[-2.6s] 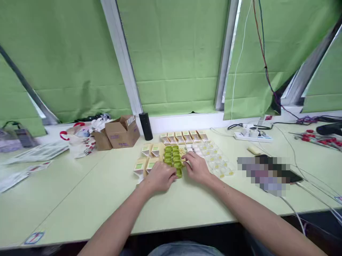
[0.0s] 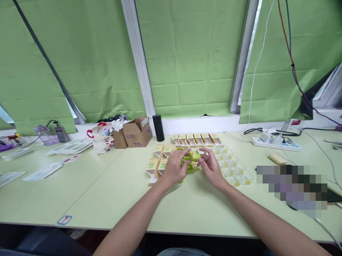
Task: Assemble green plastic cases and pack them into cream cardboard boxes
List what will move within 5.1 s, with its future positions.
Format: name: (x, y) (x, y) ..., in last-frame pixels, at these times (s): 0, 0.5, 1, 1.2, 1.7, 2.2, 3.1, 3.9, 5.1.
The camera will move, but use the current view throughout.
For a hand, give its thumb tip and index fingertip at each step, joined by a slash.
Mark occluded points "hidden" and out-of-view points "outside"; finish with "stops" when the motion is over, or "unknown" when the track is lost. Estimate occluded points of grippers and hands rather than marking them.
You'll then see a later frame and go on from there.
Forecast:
green plastic case: (194, 156) (193, 156) (194, 156) (195, 156) (196, 161) (186, 152) (186, 152) (187, 154) (191, 157)
left hand: (188, 161)/(192, 150) (189, 160)/(188, 153) (188, 160)/(189, 154) (188, 162)/(190, 151) (190, 167)/(198, 156) (189, 159)/(183, 148) (189, 159)/(183, 148) (189, 160)/(184, 150) (191, 163)/(188, 153)
right hand: (200, 158)/(199, 151) (195, 164)/(195, 151) (197, 162)/(196, 153) (198, 161)/(195, 154) (197, 161)/(194, 157) (201, 165)/(199, 168) (199, 170)/(198, 170) (201, 154)/(204, 155) (198, 157)/(198, 155)

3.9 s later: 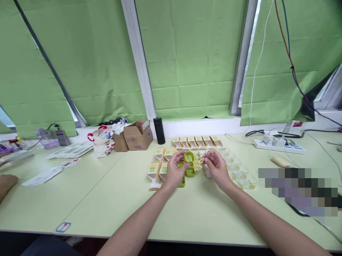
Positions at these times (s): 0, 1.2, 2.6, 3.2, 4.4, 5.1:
green plastic case: (189, 157) (193, 161) (195, 165) (196, 166) (196, 161) (195, 164)
left hand: (191, 163)/(186, 153) (193, 167)/(190, 156) (193, 172)/(196, 160) (195, 173)/(197, 161) (189, 163)/(189, 158) (190, 164)/(191, 165)
right hand: (204, 158)/(207, 158) (200, 161)/(200, 158) (200, 164)/(198, 166) (199, 166)/(197, 169) (200, 166)/(198, 155) (199, 168)/(195, 158)

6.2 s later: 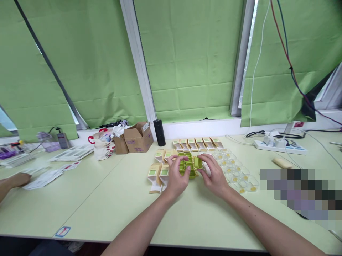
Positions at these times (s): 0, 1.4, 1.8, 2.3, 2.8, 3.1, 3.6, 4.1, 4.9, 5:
right hand: (201, 168)/(197, 157) (200, 170)/(193, 165) (199, 169)/(192, 165) (200, 170)/(193, 167) (200, 170)/(193, 167) (199, 169)/(192, 167) (199, 170)/(194, 161) (200, 166)/(197, 160) stops

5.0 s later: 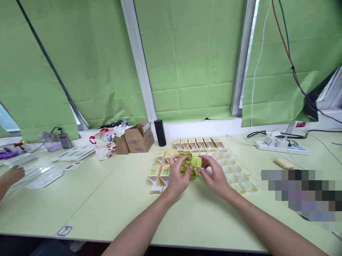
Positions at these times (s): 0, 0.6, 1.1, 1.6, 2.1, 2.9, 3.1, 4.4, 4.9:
green plastic case: (196, 162) (195, 163) (193, 164) (186, 160) stops
small yellow plastic piece: hidden (194, 161) hidden hidden hidden (186, 162) (186, 162) hidden hidden
white plastic insert: hidden hidden hidden (211, 176) (208, 170) (203, 159) (202, 161) stops
left hand: (191, 165)/(191, 158) (195, 169)/(194, 157) (196, 171)/(192, 158) (192, 166)/(185, 155) stops
right hand: (199, 168)/(198, 159) (199, 168)/(197, 158) (202, 166)/(200, 158) (213, 167)/(211, 168) (213, 177)/(210, 173) (206, 159)/(205, 160) (205, 160)/(204, 161) (201, 168)/(203, 161) (201, 167)/(200, 157)

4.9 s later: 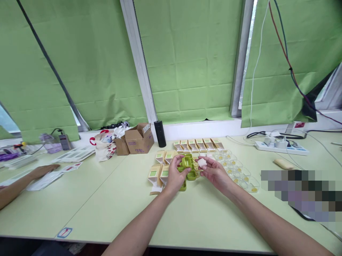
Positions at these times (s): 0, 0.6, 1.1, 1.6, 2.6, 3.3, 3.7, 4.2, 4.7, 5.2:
green plastic case: (187, 162) (189, 163) (190, 165) (193, 167) (194, 167) (194, 164) (191, 162) (192, 166) stops
white plastic insert: (202, 163) (200, 161) (199, 165) (199, 166) (197, 166) (199, 166) (194, 164) (197, 168) stops
left hand: (191, 168)/(184, 158) (191, 171)/(189, 158) (194, 172)/(192, 159) (196, 175)/(194, 161) (195, 173)/(195, 160) (195, 171)/(195, 158) (192, 167)/(189, 154) (196, 167)/(196, 159) stops
right hand: (201, 167)/(200, 158) (202, 163)/(202, 159) (200, 164)/(199, 163) (200, 165)/(199, 166) (199, 165)/(195, 161) (199, 165)/(199, 164) (197, 168)/(197, 165) (197, 172)/(192, 164) stops

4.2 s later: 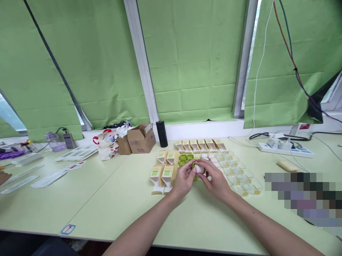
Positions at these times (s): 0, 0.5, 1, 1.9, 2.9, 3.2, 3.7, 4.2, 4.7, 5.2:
white plastic insert: (199, 169) (198, 169) (198, 168) (197, 169) (197, 167) (198, 165) (201, 162) (201, 165) hidden hidden
right hand: (200, 173)/(194, 164) (200, 172)/(193, 164) (200, 172)/(194, 164) (201, 173)/(196, 164) (201, 172)/(196, 162) (200, 171)/(198, 161) (201, 166)/(202, 158) (202, 165)/(201, 162) (203, 163)/(200, 169) (208, 158)/(204, 167)

